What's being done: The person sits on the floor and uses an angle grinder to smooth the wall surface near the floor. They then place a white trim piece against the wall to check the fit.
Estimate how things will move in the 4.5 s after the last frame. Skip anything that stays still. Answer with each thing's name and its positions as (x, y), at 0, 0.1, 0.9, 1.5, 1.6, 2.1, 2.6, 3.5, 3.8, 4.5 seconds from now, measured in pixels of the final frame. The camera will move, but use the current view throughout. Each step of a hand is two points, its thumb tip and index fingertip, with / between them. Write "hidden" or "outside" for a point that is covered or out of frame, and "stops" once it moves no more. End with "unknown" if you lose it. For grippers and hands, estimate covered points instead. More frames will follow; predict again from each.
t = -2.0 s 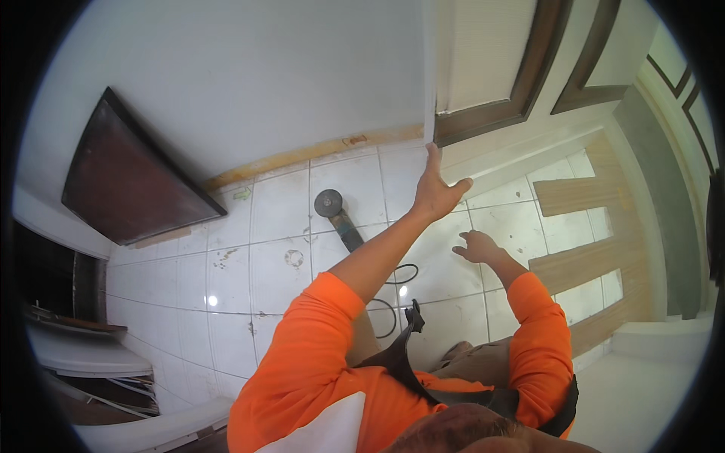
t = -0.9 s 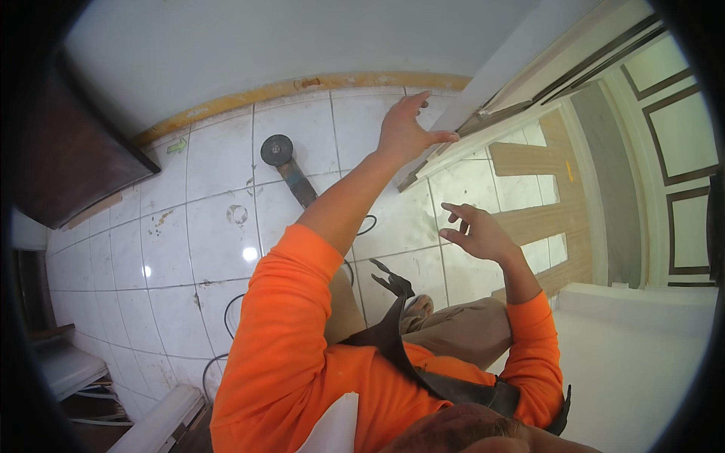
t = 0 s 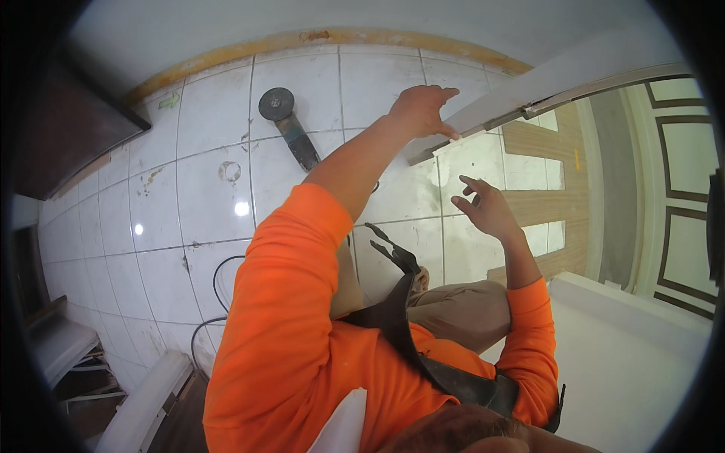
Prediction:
cream door with brown trim: (544, 100) (544, 100) (538, 99) (535, 107) (535, 109) (536, 115) stops
left hand: (454, 140)/(453, 91) (455, 141)/(454, 93) (428, 169)/(414, 151) (453, 181)/(422, 151) (454, 184)/(423, 152) (449, 183)/(422, 156) (460, 187)/(424, 158) (457, 190)/(428, 157) (453, 186)/(423, 151) (439, 177)/(411, 142)
right hand: (455, 200)/(463, 178) (454, 200)/(462, 179) (450, 203)/(458, 186) (454, 205)/(462, 188) (454, 206)/(462, 189) (465, 207)/(467, 189) (463, 205)/(464, 188) (472, 203)/(472, 186) (468, 201)/(469, 185) (465, 198)/(469, 182)

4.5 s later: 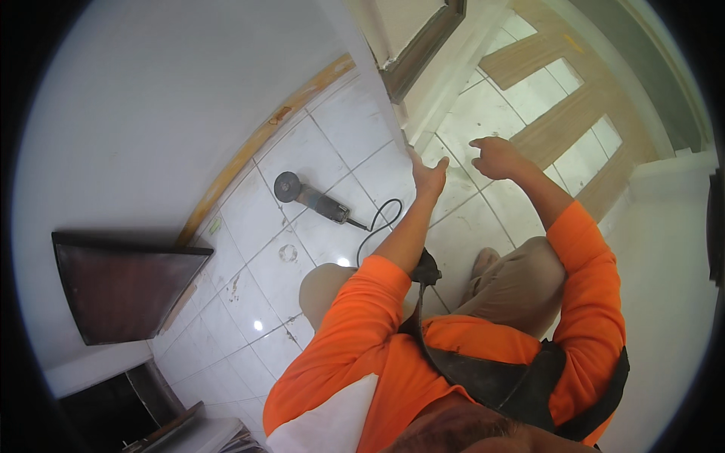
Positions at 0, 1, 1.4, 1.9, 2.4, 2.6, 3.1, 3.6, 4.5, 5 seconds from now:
cream door with brown trim: (425, 45) (404, 41) stops
left hand: (445, 158)/(403, 146) (440, 149)/(394, 140) (438, 147)/(391, 139) (436, 147)/(391, 140) (417, 153)/(384, 149) (407, 159)/(379, 151) (347, 135)/(329, 136) (374, 159)/(361, 153) (376, 134)/(357, 137) (368, 121)/(352, 125)
right hand: (477, 162)/(473, 143) (475, 164)/(474, 146) (475, 164)/(474, 147) (473, 165)/(472, 147) (469, 159)/(470, 141) (465, 155)/(464, 136) (466, 148)/(462, 132) (440, 141)/(446, 146) stops

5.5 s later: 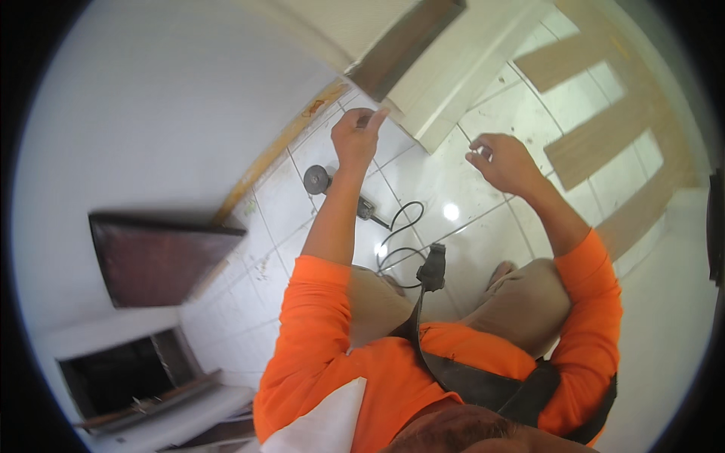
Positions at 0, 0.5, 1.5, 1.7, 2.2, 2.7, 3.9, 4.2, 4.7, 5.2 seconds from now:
cream door with brown trim: (413, 45) (403, 13) (389, 15) (389, 15) (389, 15) (389, 15) (394, 23) (393, 23) (392, 16) (397, 17)
left hand: (386, 112)/(373, 115) (403, 104)/(406, 119) (393, 144)/(401, 152) (375, 167)/(366, 178) (378, 190)/(359, 206) (378, 190)/(364, 204) (382, 195)/(370, 210) (382, 193)/(369, 210) (381, 195)/(364, 212) (399, 123)/(371, 126)
right hand: (471, 156)/(477, 150) (476, 165)/(485, 156) (456, 165)/(466, 156) (455, 166)/(467, 158) (452, 176)/(463, 167) (461, 175)/(472, 166) (406, 92)/(430, 61) (405, 84)/(425, 56) (406, 91)/(420, 63) (406, 88)/(421, 67)

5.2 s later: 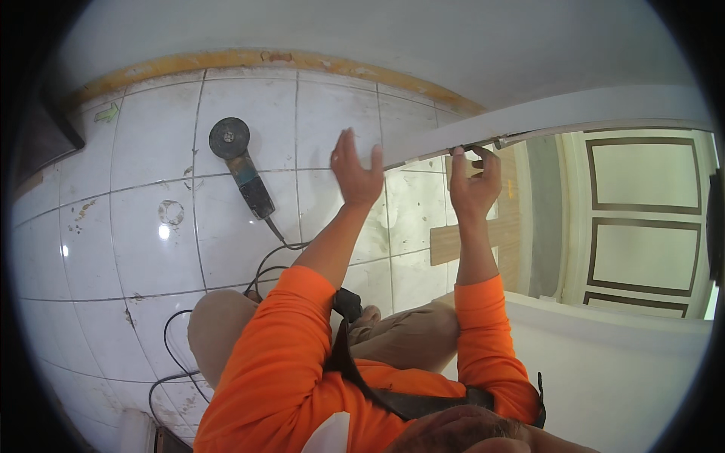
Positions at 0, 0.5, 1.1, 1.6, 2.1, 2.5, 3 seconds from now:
cream door with brown trim: (515, 127) (511, 128) (510, 126) (509, 137) (509, 141) (512, 139) (520, 129)
left hand: (380, 152)/(346, 131) (420, 174)/(377, 143) (424, 174)/(378, 141) (399, 164)/(362, 139) (392, 155)/(358, 136) (388, 155)/(355, 136) (380, 143)/(348, 127)
right hand: (452, 152)/(471, 149) (451, 156)/(469, 150) (450, 155)/(469, 150) (453, 166)/(472, 160) (450, 170)/(476, 166) (449, 170)/(473, 163) (469, 163)/(473, 164)

